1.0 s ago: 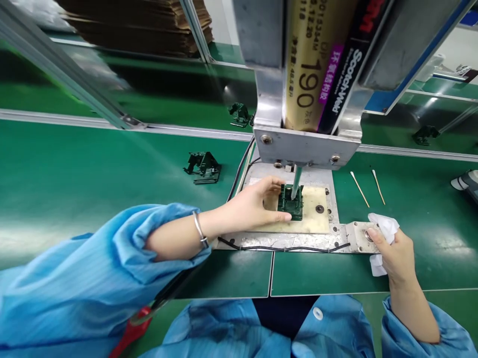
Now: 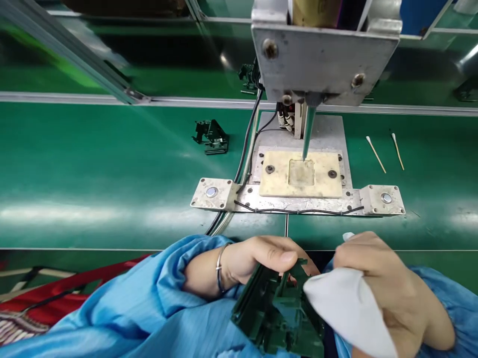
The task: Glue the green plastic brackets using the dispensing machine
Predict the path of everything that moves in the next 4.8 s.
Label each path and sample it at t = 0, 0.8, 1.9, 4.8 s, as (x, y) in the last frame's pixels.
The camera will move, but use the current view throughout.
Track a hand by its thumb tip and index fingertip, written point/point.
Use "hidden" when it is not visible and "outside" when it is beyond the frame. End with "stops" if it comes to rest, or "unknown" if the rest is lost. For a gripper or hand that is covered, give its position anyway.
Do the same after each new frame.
green plastic bracket: (278, 310) (295, 266) (296, 262) hidden
white wiping cloth: (350, 306) (378, 293) (313, 287) (424, 193)
left hand: (297, 265)/(314, 296) (288, 312)/(277, 229) (314, 311)/(254, 241) (287, 199)/(289, 183)
right hand: (366, 356)/(367, 318) (339, 291)/(346, 288) (313, 280)/(312, 301) (411, 185)/(411, 190)

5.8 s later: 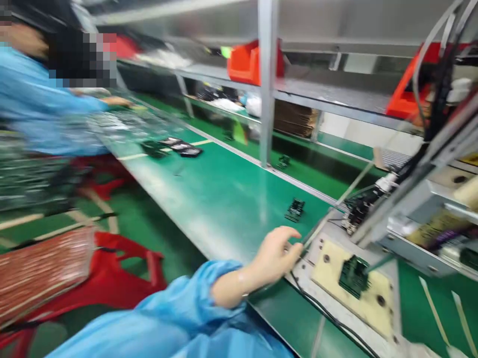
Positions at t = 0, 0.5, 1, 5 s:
left hand: (306, 248)/(307, 240) (296, 242)/(291, 237) unknown

